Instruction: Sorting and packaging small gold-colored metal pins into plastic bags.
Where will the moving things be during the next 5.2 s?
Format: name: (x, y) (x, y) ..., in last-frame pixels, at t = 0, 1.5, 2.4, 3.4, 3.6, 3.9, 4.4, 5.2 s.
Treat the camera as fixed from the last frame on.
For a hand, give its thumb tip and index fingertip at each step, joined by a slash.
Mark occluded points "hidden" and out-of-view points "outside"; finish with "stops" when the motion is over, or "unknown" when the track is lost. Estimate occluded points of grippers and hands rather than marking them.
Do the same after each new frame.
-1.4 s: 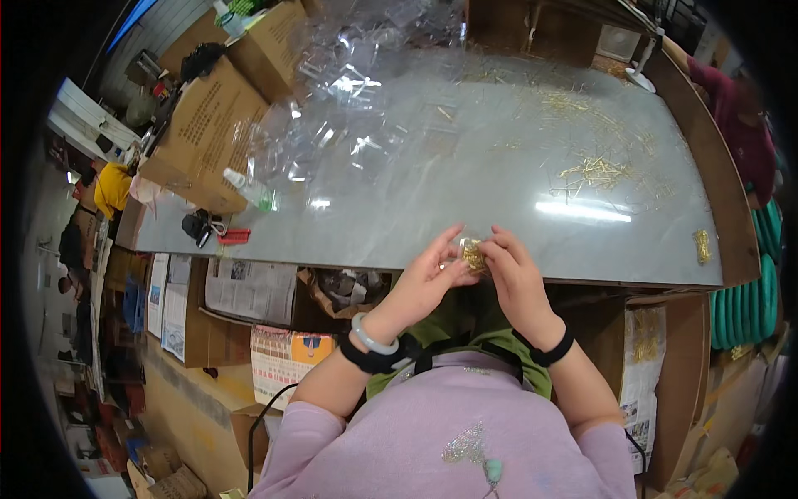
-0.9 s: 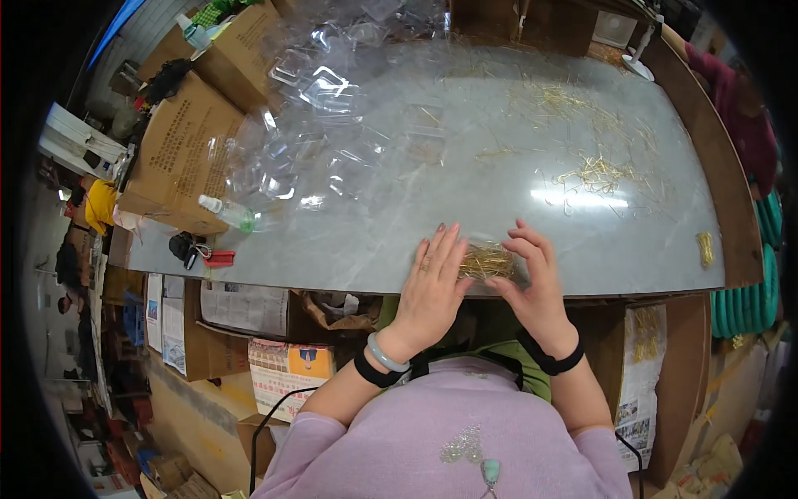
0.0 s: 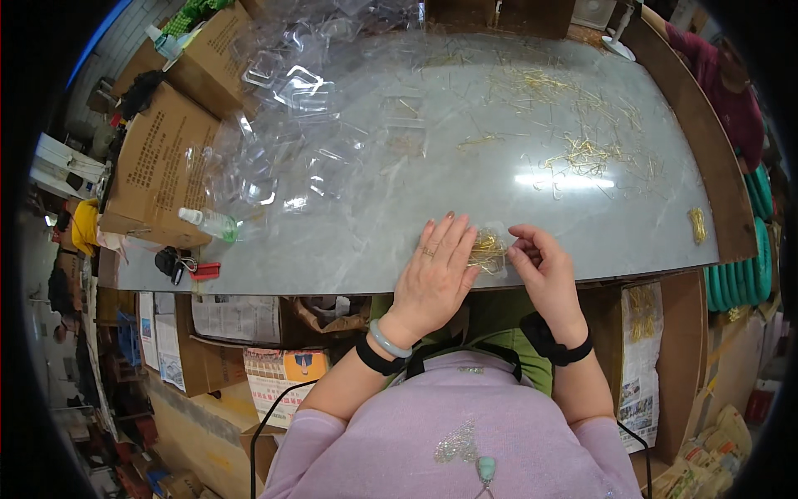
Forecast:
clear plastic tray of gold pins: (484, 251) (476, 253) (469, 257) (462, 259) (463, 259) (464, 256) (472, 255) (430, 227)
bunch of loose gold pins: (589, 156) (589, 156) (589, 156) (589, 156) (589, 156) (589, 156) (581, 171) (567, 197)
left hand: (473, 268)/(472, 227) (469, 271)/(469, 232) (470, 278)/(453, 228) (479, 284)/(450, 240) (477, 282)/(452, 243) (479, 280)/(458, 239) (476, 283)/(460, 254) (441, 247)/(414, 212)
right hand: (510, 251)/(513, 230) (487, 269)/(497, 231) (478, 264)/(484, 255) (480, 262)/(470, 243) (477, 260)/(479, 249) (479, 257)/(478, 244) (534, 124)/(511, 113) (545, 254)/(555, 205)

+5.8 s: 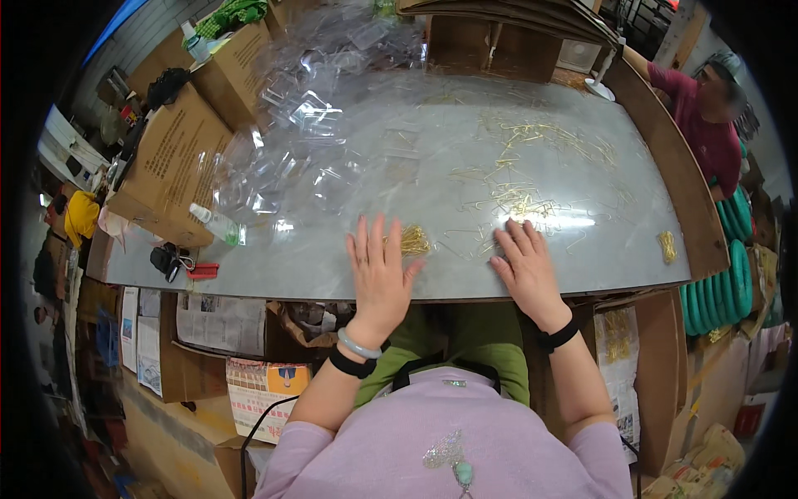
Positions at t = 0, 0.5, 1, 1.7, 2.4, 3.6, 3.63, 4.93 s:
clear plastic tray of gold pins: (409, 240) (396, 230) stops
bunch of loose gold pins: (515, 208) (494, 222) (481, 227) (472, 253) (480, 260) stops
left hand: (415, 260)/(399, 227) (462, 273)/(460, 252) (475, 278)/(464, 229) (476, 278)/(463, 232) (471, 275)/(470, 244) (477, 282)/(476, 244) (477, 282)/(476, 244) (462, 280)/(467, 228)
right hand: (496, 260)/(502, 229) (487, 263)/(480, 244) (492, 274)/(478, 251) (482, 260)/(471, 245) (489, 245)/(488, 226) (499, 302)/(513, 289) (502, 301)/(513, 289) (475, 289)/(479, 238)

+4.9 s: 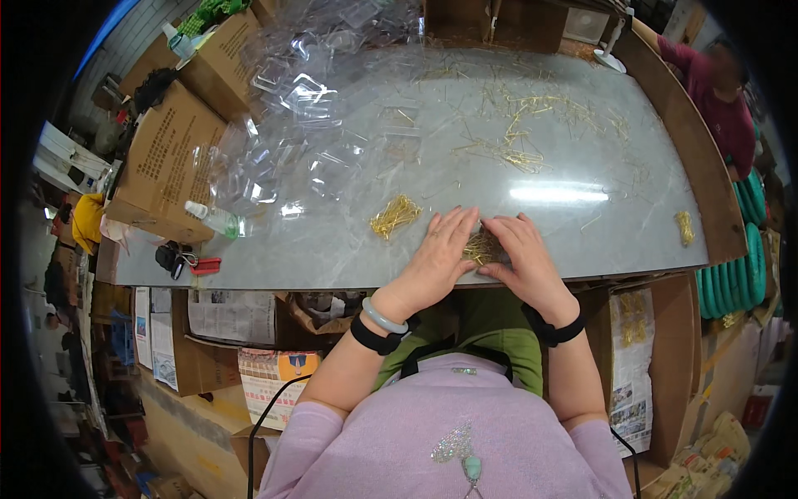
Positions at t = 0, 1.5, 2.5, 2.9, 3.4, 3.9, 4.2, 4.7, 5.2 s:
left hand: (470, 264)/(474, 209) (464, 263)/(462, 225) (480, 265)/(479, 229) (476, 262)/(481, 229) (473, 264)/(472, 225) (471, 263)/(468, 220) (467, 263)/(472, 219) (470, 268)/(470, 217) (474, 264)/(479, 224)
right hand: (484, 273)/(486, 219) (504, 263)/(505, 223) (524, 247)/(516, 221) (507, 248)/(501, 220) (498, 259)/(487, 240) (490, 270)/(488, 226) (481, 273)/(479, 220) (491, 269)/(496, 223) (517, 245)/(516, 238)

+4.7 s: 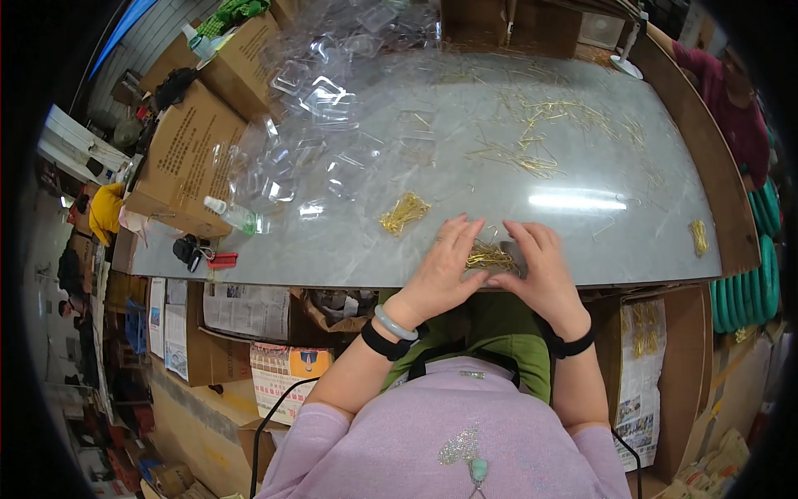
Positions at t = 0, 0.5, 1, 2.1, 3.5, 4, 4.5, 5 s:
bunch of loose gold pins: (489, 257) (493, 252) (489, 254) (465, 242) (482, 245) (478, 252) stops
left hand: (482, 271)/(482, 220) (485, 267)/(491, 228) (485, 266)/(487, 226) (441, 277)/(452, 233) (477, 270)/(474, 222) (477, 269)/(471, 233) stops
right hand: (502, 273)/(508, 227) (529, 250)/(528, 242) (524, 251)/(524, 245) (484, 252)/(481, 223) (494, 257)/(498, 213) (498, 278)/(505, 245) (489, 279)/(492, 266) (490, 272)/(496, 257)

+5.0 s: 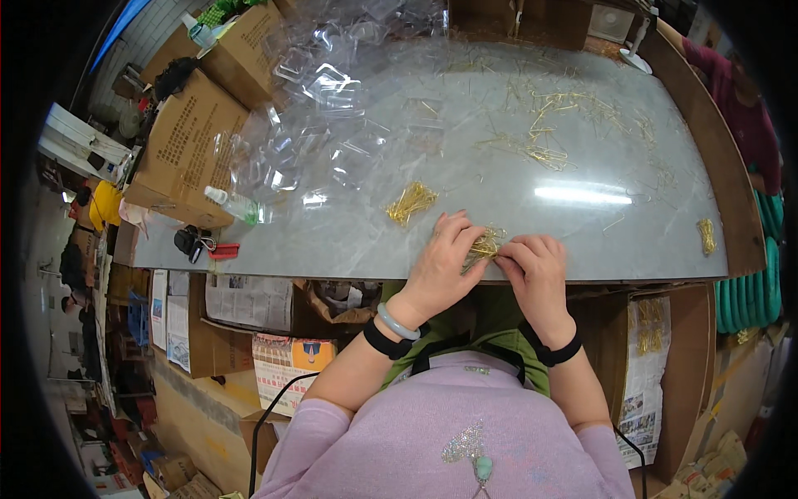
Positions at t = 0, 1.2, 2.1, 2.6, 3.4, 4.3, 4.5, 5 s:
clear plastic tray of gold pins: (411, 202) (411, 202) (411, 202) (411, 202) (411, 202) (415, 199) (403, 222) (461, 304)
bunch of loose gold pins: (484, 246) (466, 244) (502, 237) (502, 236) (481, 243) (482, 243) (483, 244) (472, 252)
left hand: (481, 261)/(482, 227) (457, 261)/(456, 223) (496, 267)/(492, 211) (485, 254)/(491, 218) (472, 267)/(464, 231) (390, 212)/(393, 220) (379, 225)/(386, 232) (434, 297)/(440, 305)
right hand: (498, 266)/(505, 251) (488, 257)/(474, 229) (523, 251)/(521, 209) (519, 249)/(526, 203) (505, 252)/(499, 223) (508, 259)/(499, 234) (510, 259)/(499, 232) (502, 268)/(489, 241)

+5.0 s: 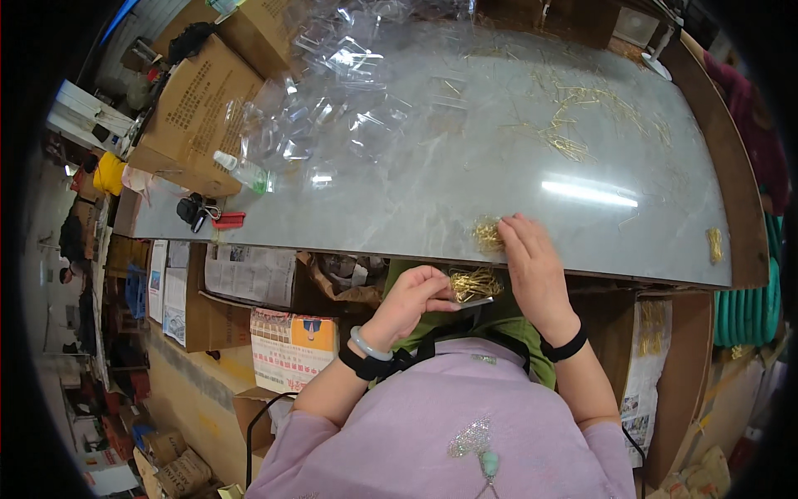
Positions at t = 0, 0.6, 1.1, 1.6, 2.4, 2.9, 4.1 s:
clear plastic tray of gold pins: (473, 286) (480, 240) (500, 223) (506, 230) (505, 220) (503, 233) (508, 240)
left hand: (445, 278)/(450, 286) (467, 233)/(469, 242) (491, 240)/(486, 197) (495, 246)/(495, 203) (496, 238)/(496, 203) (496, 253)/(498, 217) (499, 259)/(501, 222)
right hand: (517, 253)/(507, 224) (504, 249)/(498, 229) (516, 238)/(520, 203) (531, 237)/(536, 208) (520, 231)/(527, 206) (516, 236)/(518, 211) (526, 244)/(531, 214)

